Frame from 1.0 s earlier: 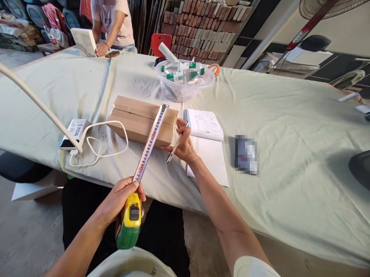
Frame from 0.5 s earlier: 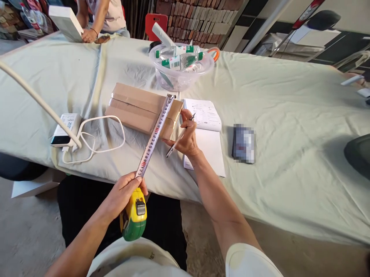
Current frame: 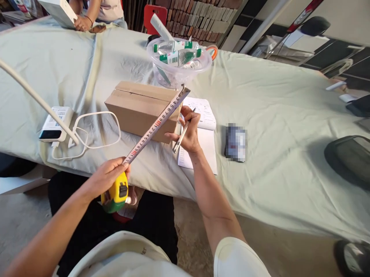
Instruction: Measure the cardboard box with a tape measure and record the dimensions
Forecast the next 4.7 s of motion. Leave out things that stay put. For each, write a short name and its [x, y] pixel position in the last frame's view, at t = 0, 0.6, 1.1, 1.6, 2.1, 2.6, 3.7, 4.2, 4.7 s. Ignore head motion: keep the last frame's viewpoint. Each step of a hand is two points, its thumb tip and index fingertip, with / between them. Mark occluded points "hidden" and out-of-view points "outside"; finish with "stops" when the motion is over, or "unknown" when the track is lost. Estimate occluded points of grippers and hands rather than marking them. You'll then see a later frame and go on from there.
brown cardboard box: [143, 111] [147, 121] [153, 127] [150, 114] [160, 100] hidden [142, 96] stops
yellow and green tape measure: [116, 192] [75, 154] [65, 137] [107, 171] [137, 181] [133, 182] [166, 172] [174, 153] [174, 154]
white pen with black cap: [183, 132] [193, 134] [195, 137] [189, 127] [196, 122] hidden [214, 158] [206, 111] [222, 142]
left hand: [133, 163]/[129, 175] [103, 136]/[101, 142] [94, 117]/[91, 127] [124, 146]/[121, 153] [142, 154]/[143, 161] [141, 156]/[137, 161] [181, 148]/[178, 157] [187, 135]/[189, 132] [185, 137]/[187, 134]
right hand: [166, 138]/[183, 120] [177, 134]/[187, 119] [180, 133]/[185, 122] [175, 121]/[187, 119] [186, 111]/[194, 119] unknown

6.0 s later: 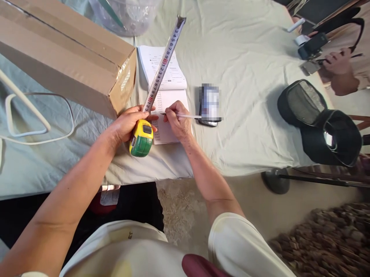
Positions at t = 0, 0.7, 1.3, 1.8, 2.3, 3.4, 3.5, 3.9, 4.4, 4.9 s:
brown cardboard box: [68, 54] [68, 54] [68, 54] [68, 54] [68, 54] [68, 54] [68, 54] [68, 54] [68, 54] [82, 70]
yellow and green tape measure: [141, 138] [142, 139] [142, 138] [142, 138] [142, 139] [143, 138] [143, 138] [143, 138] [138, 144] [112, 199]
white pen with black cap: [192, 117] [186, 116] [187, 116] [186, 117] [186, 117] [190, 116] [189, 116] [190, 116] [207, 125] [147, 114]
left hand: [150, 115]/[155, 109] [150, 115]/[156, 110] [149, 116]/[156, 110] [149, 116]/[155, 110] [149, 115]/[155, 111] [151, 117]/[155, 111] [151, 117]/[155, 111] [151, 116]/[154, 111] [150, 120]/[154, 121] [139, 160]/[144, 167]
right hand: [167, 109]/[169, 115] [164, 108]/[167, 115] [165, 108]/[169, 115] [165, 109]/[170, 116] [166, 108]/[170, 115] [170, 109]/[173, 115] [169, 109]/[172, 115] [168, 109]/[173, 116] [194, 97]/[186, 105] [124, 126]/[142, 98]

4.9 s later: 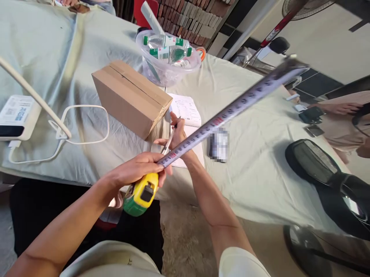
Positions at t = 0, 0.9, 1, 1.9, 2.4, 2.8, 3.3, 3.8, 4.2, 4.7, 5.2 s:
brown cardboard box: [133, 100] [133, 104] [133, 104] [145, 124] [147, 125] [149, 102] [158, 88] [139, 99] [136, 96] stops
yellow and green tape measure: [141, 194] [97, 213] [100, 209] [48, 151] [42, 138] [96, 182] [123, 180] [119, 183] [141, 185] [165, 168] [164, 170]
white pen with black cap: [171, 138] [166, 138] [167, 137] [196, 143] [194, 146] [188, 134] [195, 132] [164, 139] [214, 138] [203, 148] [203, 149]
left hand: [167, 168]/[169, 174] [116, 174]/[117, 178] [116, 172]/[118, 177] [91, 129]/[90, 141] [86, 126]/[82, 129] [121, 154]/[121, 158] [135, 151]/[136, 157] [134, 154]/[133, 158] [157, 159]/[158, 162] [171, 150]/[176, 150] [172, 152]/[173, 153]
right hand: [151, 143]/[169, 126] [151, 143]/[167, 129] [151, 143]/[167, 128] [182, 139]/[180, 127] [178, 140]/[178, 128] [176, 125]/[179, 126] [183, 120]/[183, 126] [152, 134]/[166, 124] [208, 122]/[193, 121] [188, 137]/[186, 144] [186, 138]/[185, 144]

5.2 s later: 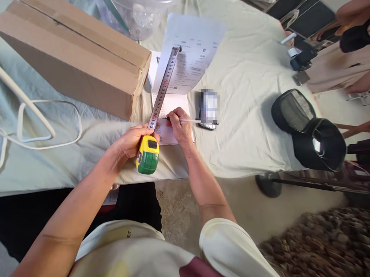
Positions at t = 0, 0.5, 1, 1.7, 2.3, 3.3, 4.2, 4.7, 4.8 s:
brown cardboard box: [80, 59] [80, 59] [80, 59] [80, 59] [80, 59] [80, 59] [80, 59] [80, 59] [86, 65]
yellow and green tape measure: [148, 155] [148, 154] [147, 154] [147, 154] [147, 154] [148, 154] [147, 160] [111, 207] [106, 210]
white pen with black cap: [190, 121] [191, 121] [190, 122] [191, 121] [192, 121] [192, 121] [187, 131] [173, 125] [170, 124]
left hand: [155, 132]/[155, 133] [155, 132]/[155, 134] [154, 132]/[154, 133] [155, 132]/[154, 132] [154, 132]/[155, 133] [155, 132]/[155, 134] [157, 136]/[162, 134] [116, 167]/[126, 163] [106, 171]/[119, 163]

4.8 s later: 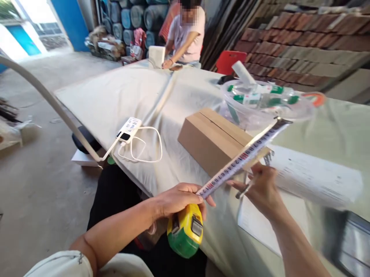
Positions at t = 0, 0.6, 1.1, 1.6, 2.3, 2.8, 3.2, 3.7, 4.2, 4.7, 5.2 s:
brown cardboard box: [226, 141] [223, 149] [227, 149] [236, 154] [238, 170] [237, 167] [247, 149] [270, 145] [227, 140] stops
yellow and green tape measure: [186, 230] [171, 225] [170, 230] [170, 216] [156, 149] [156, 155] [182, 204] [193, 216] [191, 214] [214, 228] [237, 231]
white pen with black cap: [274, 211] [252, 190] [258, 194] [274, 202] [301, 225] [295, 219] [291, 206] [320, 212] [240, 185] [339, 246] [317, 239]
left hand: [206, 202]/[211, 205] [197, 198]/[197, 201] [194, 205]/[191, 208] [196, 199]/[194, 206] [179, 147]/[176, 153] [181, 154]/[180, 157] [206, 188]/[205, 192] [210, 193]/[213, 198] [208, 192]/[206, 193] [236, 208]/[234, 211] [253, 212]/[252, 210]

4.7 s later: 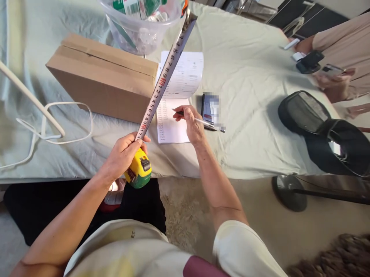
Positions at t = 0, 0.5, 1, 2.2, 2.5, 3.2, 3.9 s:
yellow and green tape measure: [138, 168] [158, 153] stops
white pen with black cap: [199, 121] [194, 123] stops
left hand: [146, 140]/[148, 142] [162, 132]/[161, 131] [161, 132]/[160, 131] [160, 133]/[161, 132] [160, 132]/[157, 132] [161, 133]/[158, 131] [161, 133]/[161, 133]
right hand: [188, 107]/[176, 111] [173, 112]/[175, 123] [171, 112]/[173, 123] [174, 115]/[176, 123] stops

